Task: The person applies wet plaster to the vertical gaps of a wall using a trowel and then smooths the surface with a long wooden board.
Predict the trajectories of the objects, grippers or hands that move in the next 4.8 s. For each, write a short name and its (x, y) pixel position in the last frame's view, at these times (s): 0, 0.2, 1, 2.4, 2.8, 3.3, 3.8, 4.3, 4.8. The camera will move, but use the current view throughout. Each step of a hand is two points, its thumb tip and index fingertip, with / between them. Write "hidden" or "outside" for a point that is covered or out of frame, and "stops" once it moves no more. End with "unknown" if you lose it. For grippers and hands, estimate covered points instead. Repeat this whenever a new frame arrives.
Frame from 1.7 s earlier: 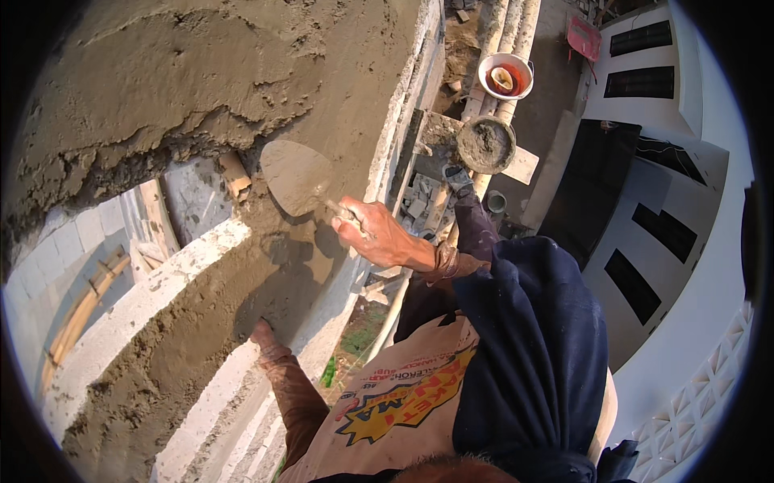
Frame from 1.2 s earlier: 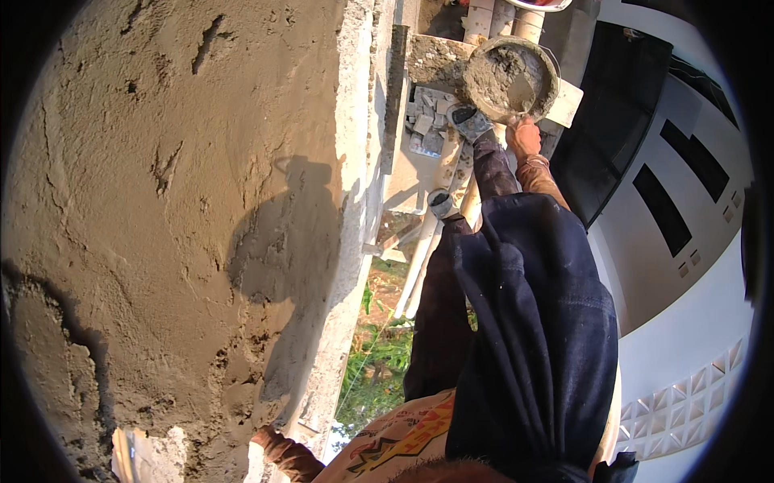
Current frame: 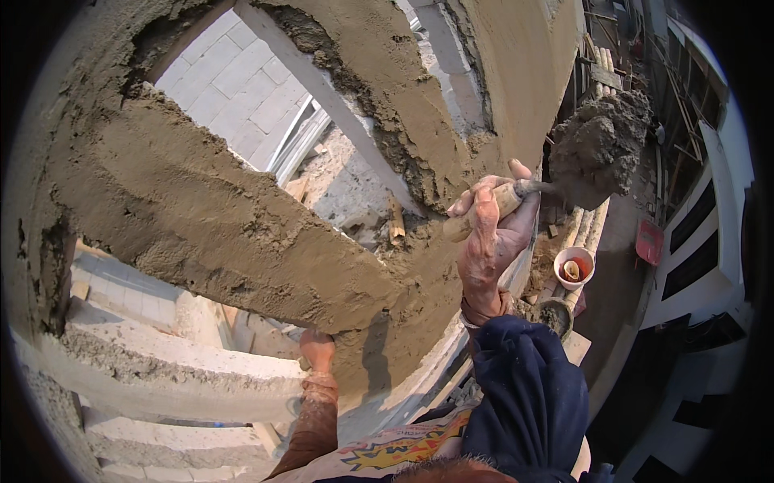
trowel with wooden handle: (544, 187) (562, 157) (553, 348) (588, 103) (503, 239) (367, 69) (431, 154) (345, 122) (325, 156)
left hand: (323, 331)/(321, 332) (336, 322)/(334, 327) (241, 388)/(232, 384) (325, 332)/(314, 325) (339, 331)/(329, 323) (333, 335)/(328, 333) (330, 334)/(327, 338) (328, 335)/(325, 335) (321, 346)/(316, 342)
right hand: (489, 190)/(512, 165) (487, 114)/(519, 105) (545, 353)/(550, 357) (541, 82)/(565, 80) (510, 245)/(499, 252) (376, 68)/(375, 101) (446, 145)/(434, 163) (364, 115)/(354, 156) (351, 169)/(344, 204)

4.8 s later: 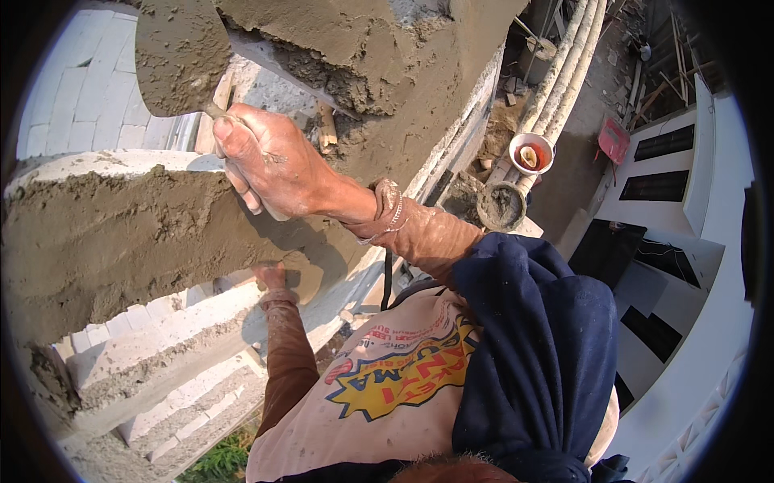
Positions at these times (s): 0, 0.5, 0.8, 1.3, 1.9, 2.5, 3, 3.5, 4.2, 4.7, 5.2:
trowel with wooden handle: (210, 109) (507, 230) (502, 226) (483, 212) (455, 316) (411, 196) (389, 159) (505, 221) (500, 216) (443, 174) (397, 75)
left hand: (274, 247)/(269, 244) (224, 312)/(213, 306) (201, 324)/(188, 319) (237, 271)/(234, 269) (260, 225)/(268, 229) (271, 238)/(272, 236) (266, 254)/(261, 246) (211, 316)/(202, 311) (211, 316)/(199, 311) (269, 236)/(269, 235) (272, 221)/(280, 225)
right hand: (243, 123)/(250, 153) (494, 231)/(499, 235) (495, 225)/(494, 232) (484, 224)/(479, 221) (408, 276)/(470, 265) (397, 211)/(396, 206) (396, 170)/(392, 178) (496, 226)/(501, 229) (493, 224)/(494, 224) (416, 216)/(427, 162) (375, 125)/(417, 109)

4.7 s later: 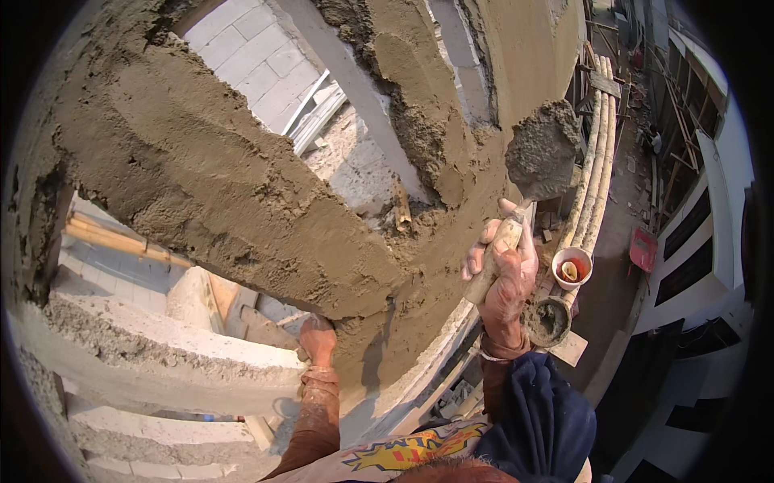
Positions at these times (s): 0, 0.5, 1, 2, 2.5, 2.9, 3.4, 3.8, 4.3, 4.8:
trowel with wooden handle: (526, 205) (490, 133) (535, 342) (526, 322) (564, 101) (479, 39) (521, 32) (481, 135) (410, 101) (510, 236)
left hand: (323, 315)/(322, 316) (334, 296)/(338, 307) (300, 335)/(295, 331) (268, 379)/(264, 373) (329, 322)/(327, 321) (330, 325)/(328, 324) (325, 330)/(314, 320) (329, 348)/(309, 342) (325, 346)/(310, 339) (329, 349)/(318, 340)
right hand: (509, 238)/(511, 205) (471, 175)/(503, 160) (521, 352)/(529, 353) (522, 328)/(519, 326) (551, 117)/(549, 102) (504, 78)/(510, 56) outside/(480, 3) (494, 139)/(485, 160) (424, 103)/(405, 131) (510, 233)/(504, 246)

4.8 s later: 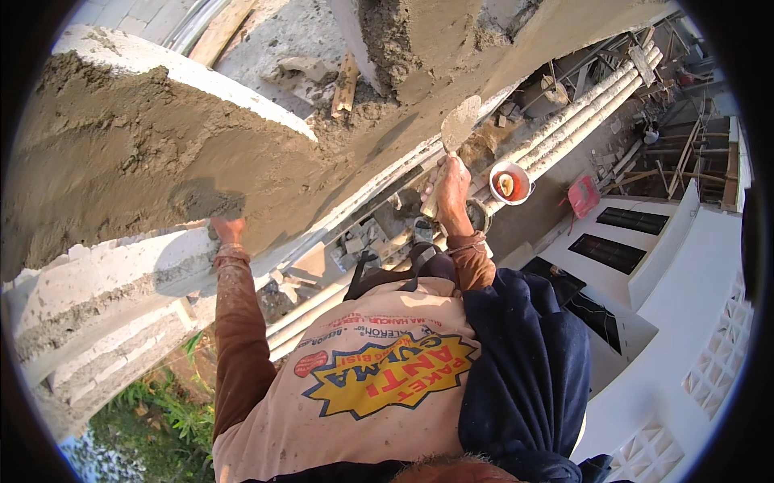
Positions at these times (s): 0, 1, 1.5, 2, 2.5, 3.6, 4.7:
trowel with wooden handle: (451, 155) (404, 133) (455, 227) (445, 221) hidden hidden hidden
long wooden board: (184, 314) (184, 314) (184, 314) (184, 314) (184, 314) (155, 262) (181, 263)
left hand: (237, 204)/(226, 195) (218, 216)/(214, 204) (212, 231)/(207, 222) (246, 223)/(237, 226) (228, 203)/(229, 194) (194, 289)/(184, 295) (207, 282)/(190, 282)
right hand: (452, 153)/(440, 161) (414, 138)/(398, 153) (454, 226)/(452, 226) (438, 228)/(441, 218) (351, 215)/(351, 210) (280, 279)/(290, 267) (211, 272)/(221, 266)

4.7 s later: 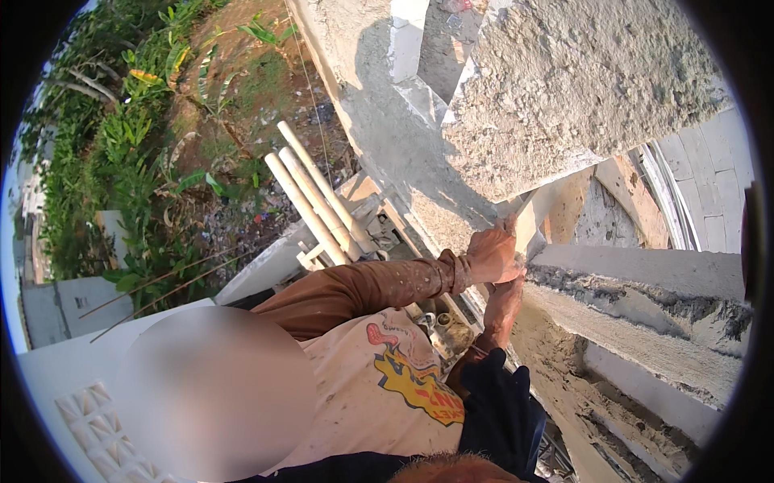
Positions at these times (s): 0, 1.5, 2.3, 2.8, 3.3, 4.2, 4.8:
long wooden board: (532, 215) (530, 315) (511, 380) (553, 360) (570, 317) (538, 374) (479, 412)
left hand: (516, 264)/(505, 217) (564, 236)/(565, 248) (511, 407)/(517, 411) (467, 462)/(459, 472) (557, 223)/(559, 250) (545, 282)/(547, 301) (465, 240)/(471, 257)
right hand: (526, 274)/(511, 261) (472, 405)/(509, 378) (477, 311)/(502, 319) (542, 327)/(577, 338) (531, 349)/(551, 356) (523, 468)/(534, 466) outside

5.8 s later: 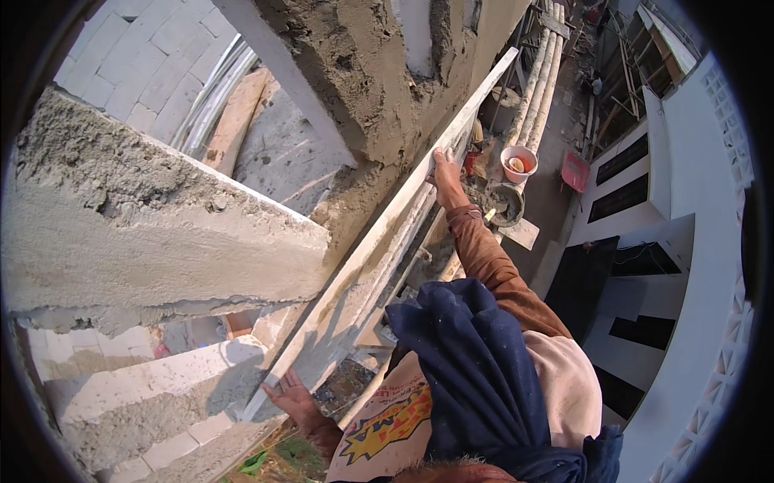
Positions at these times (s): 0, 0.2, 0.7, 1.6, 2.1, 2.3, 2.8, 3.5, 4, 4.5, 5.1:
long wooden board: (399, 208) (393, 200) (395, 167) (353, 255) (377, 311) (382, 326) (389, 347) (389, 194) (393, 177) (393, 167) (403, 151)
left hand: (261, 386)/(269, 373) (264, 378)/(272, 363) (267, 369)/(275, 357) (202, 429)/(196, 405) (177, 418)/(152, 378) (207, 434)/(158, 376) (260, 459)/(182, 385) (255, 387)/(242, 365) (258, 385)/(263, 372) (252, 386)/(260, 374) (259, 378)/(267, 368)
right hand: (435, 149)/(444, 148) (435, 128)/(446, 127) (428, 105)/(442, 109) (483, 70)/(471, 72) (489, 73)/(478, 72) (487, 71)/(482, 74) (490, 67)/(477, 68) (446, 91)/(448, 94) (418, 111)/(437, 119) (418, 120)/(433, 121) (418, 117)/(428, 115)

